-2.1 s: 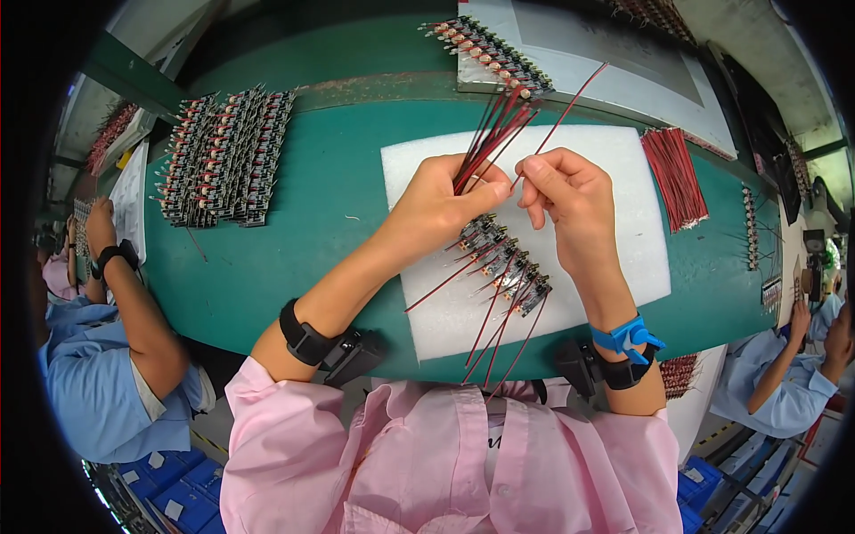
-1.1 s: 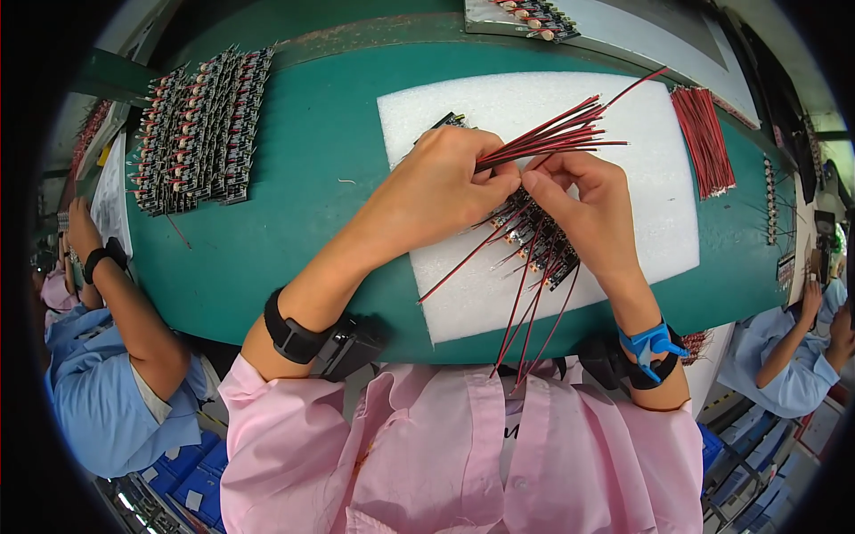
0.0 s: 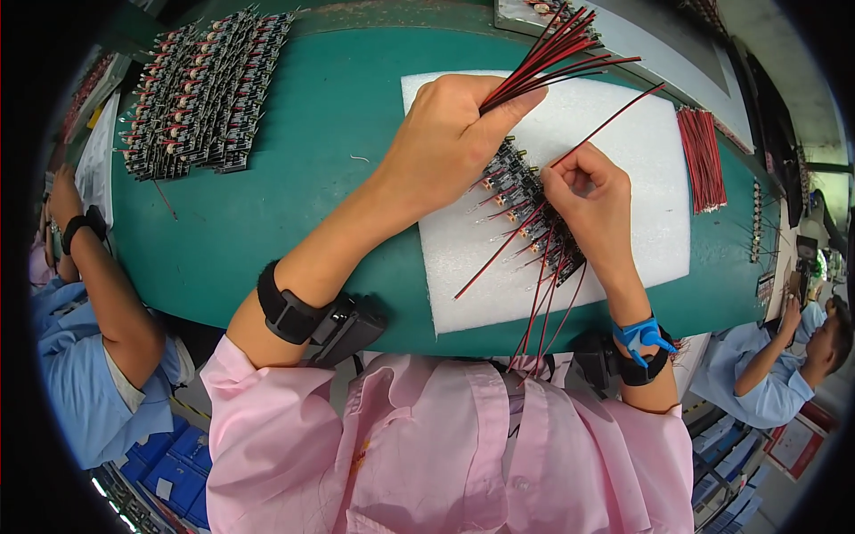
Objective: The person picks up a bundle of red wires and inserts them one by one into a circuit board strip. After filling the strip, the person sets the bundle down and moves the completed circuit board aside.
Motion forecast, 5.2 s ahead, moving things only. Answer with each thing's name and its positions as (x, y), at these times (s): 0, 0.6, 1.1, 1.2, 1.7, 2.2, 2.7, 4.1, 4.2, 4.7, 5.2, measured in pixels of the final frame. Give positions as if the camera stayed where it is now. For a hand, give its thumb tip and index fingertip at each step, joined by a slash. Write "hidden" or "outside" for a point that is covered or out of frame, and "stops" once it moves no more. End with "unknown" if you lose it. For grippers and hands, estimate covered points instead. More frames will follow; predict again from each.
bundle of red wires: (524, 76) (528, 77) (532, 83) (535, 86) (539, 86) (544, 89) (563, 130) (465, 83) (454, 57) (531, 95) (540, 115)
single red wire: (601, 127) (609, 138) (607, 137) (607, 135) (590, 164) (597, 171) (597, 168) (501, 262) stops
single red wire: hidden hidden hidden hidden hidden hidden hidden (538, 76) (583, 63) (603, 87) (599, 103)
left hand: (535, 96)/(505, 124) (541, 98)/(508, 127) (547, 102)/(518, 125) (550, 103)/(523, 125) (555, 101)/(506, 129) (545, 116)/(504, 129) (521, 147)/(503, 137) (487, 52)/(526, 82) (495, 57)/(520, 87) (543, 138)/(531, 142) (531, 153)/(511, 159)
right hand: (548, 176)/(560, 180) (549, 172)/(552, 173) (552, 174)/(554, 172) (552, 174)/(555, 172) (553, 175)/(556, 171) (552, 176)/(555, 172) (553, 175)/(552, 169) (530, 132)/(530, 144) (554, 122)/(550, 134) (561, 124)/(558, 133) (545, 151)/(549, 153)

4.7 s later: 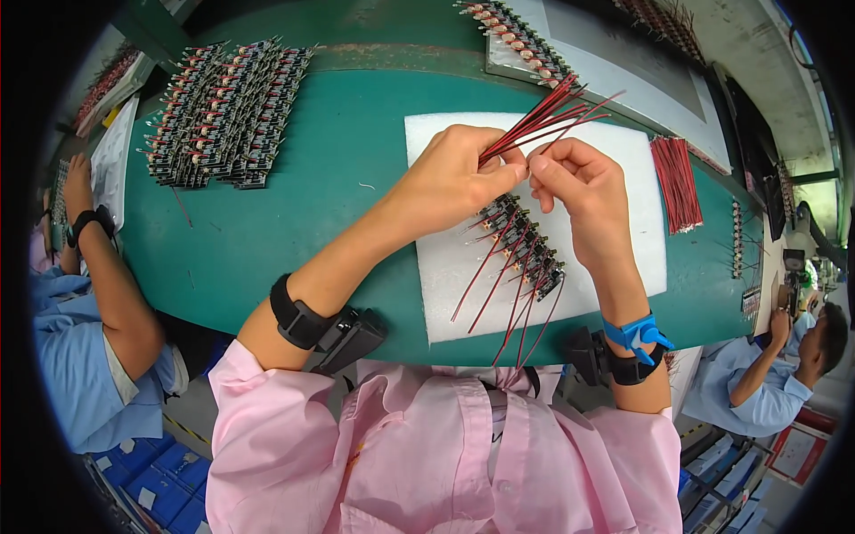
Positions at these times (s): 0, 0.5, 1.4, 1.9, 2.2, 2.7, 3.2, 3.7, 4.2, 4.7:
bundle of red wires: (514, 133) (522, 151) (509, 130) (511, 129) (510, 129) (512, 128) (515, 129) (514, 130) (544, 157) (575, 172)
single red wire: (574, 124) (572, 138) (579, 145) (575, 144) (576, 145) (578, 144) (579, 146) (581, 148) hidden hidden
left hand: (524, 170)/(515, 174) (513, 183)/(497, 188) (519, 149)/(481, 164) (516, 149)/(492, 158) (517, 149)/(490, 160) (518, 149)/(489, 161) (517, 148)/(489, 162) (521, 148)/(488, 160) (521, 183)/(511, 179) (527, 199)/(528, 190)
right hand: (539, 158)/(537, 166) (526, 181)/(530, 183) (524, 183)/(532, 191) (525, 188)/(531, 194) (526, 187)/(532, 194) (525, 185)/(533, 191) (525, 186)/(534, 194) (526, 187)/(534, 193) (542, 180)/(547, 181) (568, 185)/(561, 173)

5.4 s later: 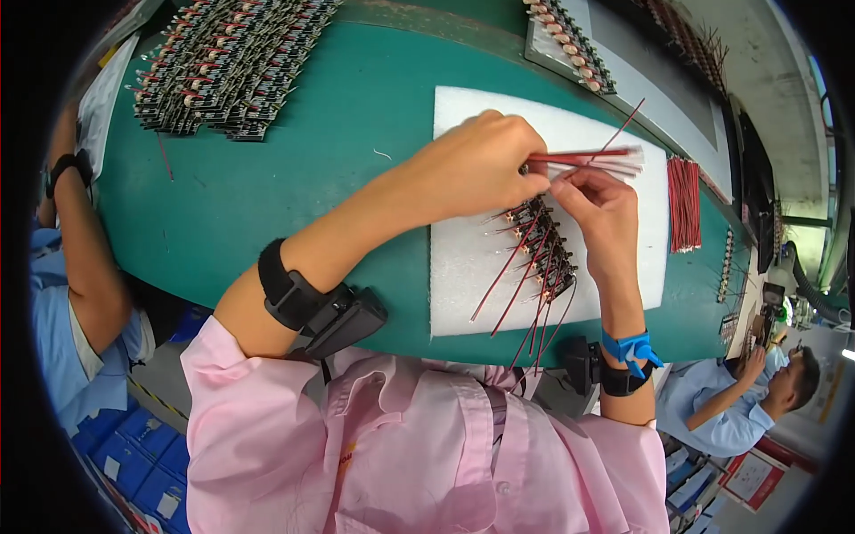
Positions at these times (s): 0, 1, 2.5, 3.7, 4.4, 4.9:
bundle of red wires: (564, 159) (552, 133) (474, 33) (535, 98) stops
single red wire: (609, 142) (596, 141) (513, 220) (520, 219) stops
single red wire: hidden hidden hidden (609, 92) (617, 117) (606, 130)
left hand: (541, 183)/(524, 169) (540, 153)/(507, 149) (507, 43)/(510, 73) (554, 142)/(538, 149) (555, 151)/(537, 156) (562, 148)/(544, 155)
right hand: (556, 186)/(555, 186) (544, 182)/(553, 190) (549, 194)/(552, 185) (561, 124)/(554, 137) (566, 145)/(558, 151) (568, 142)/(562, 145)

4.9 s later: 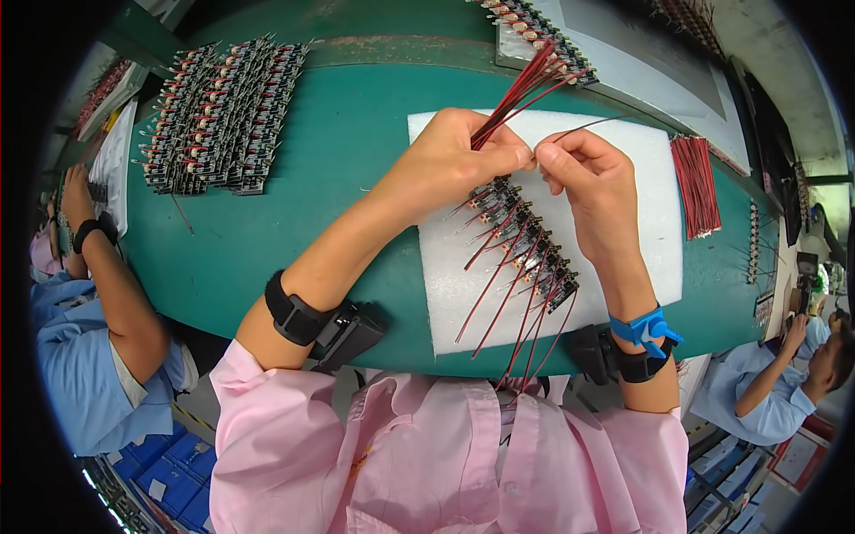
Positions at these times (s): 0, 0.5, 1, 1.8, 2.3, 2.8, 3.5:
bundle of red wires: (501, 112) (524, 129) (526, 135) (505, 107) (505, 105) (506, 104) (449, 56)
single red wire: (583, 127) (608, 114) (599, 112) (579, 120) (579, 122) (573, 117) (544, 119)
left hand: (537, 156)/(524, 166) (532, 166)/(518, 171) (518, 163)/(505, 163) (503, 140)/(485, 139) (508, 131)/(480, 135) (506, 130)/(480, 135) (479, 53)/(462, 90)
right hand: (543, 148)/(540, 151) (540, 157)/(540, 162) (531, 161)/(538, 165) (528, 172)/(532, 181) (530, 177)/(539, 185) (531, 178)/(542, 186) (529, 178)/(537, 179)

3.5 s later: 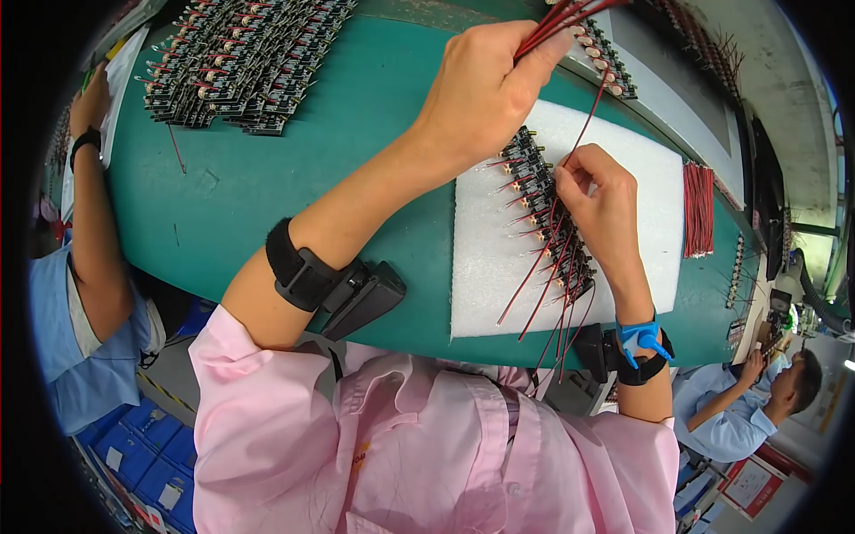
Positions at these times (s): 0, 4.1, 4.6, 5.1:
bundle of red wires: (537, 37) (494, 13) stops
single red wire: (588, 120) (566, 150) (561, 149) (559, 134)
left hand: (573, 45)/(536, 72) outside/(515, 67) outside/(516, 67) unknown

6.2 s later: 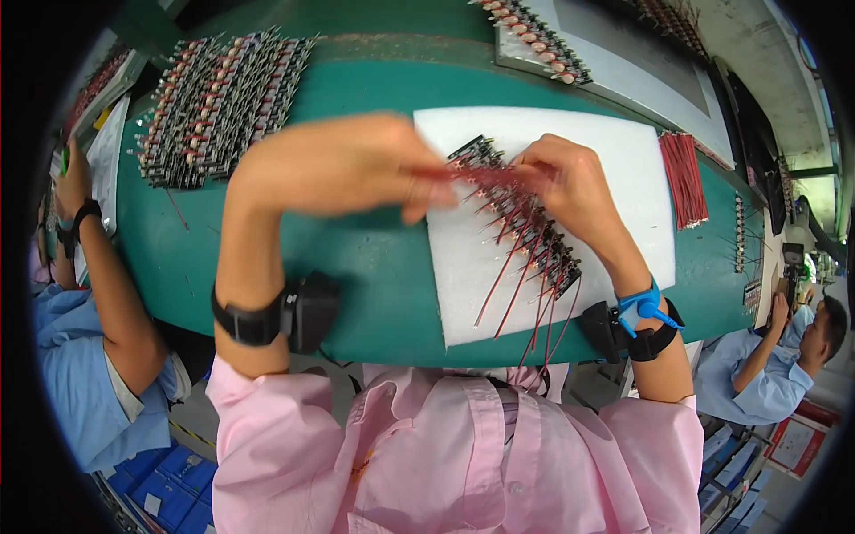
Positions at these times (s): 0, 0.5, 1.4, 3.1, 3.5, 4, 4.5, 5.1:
bundle of red wires: (461, 174) (363, 348) (455, 265) hidden (463, 258) (463, 258) (324, 220) (481, 72)
single red wire: (526, 132) (531, 138) (513, 160) (507, 126) (484, 157) (479, 163) (468, 193) (444, 224)
left hand: (446, 198)/(429, 200) (336, 291)/(335, 283) (421, 241)/(410, 242) unknown
right hand: (528, 168)/(530, 164) (521, 172)/(528, 173) (527, 172)/(530, 169) (529, 174)/(536, 172) (528, 173)/(534, 172) (530, 174)/(532, 173) (528, 182)/(526, 177) (516, 126)/(514, 134)

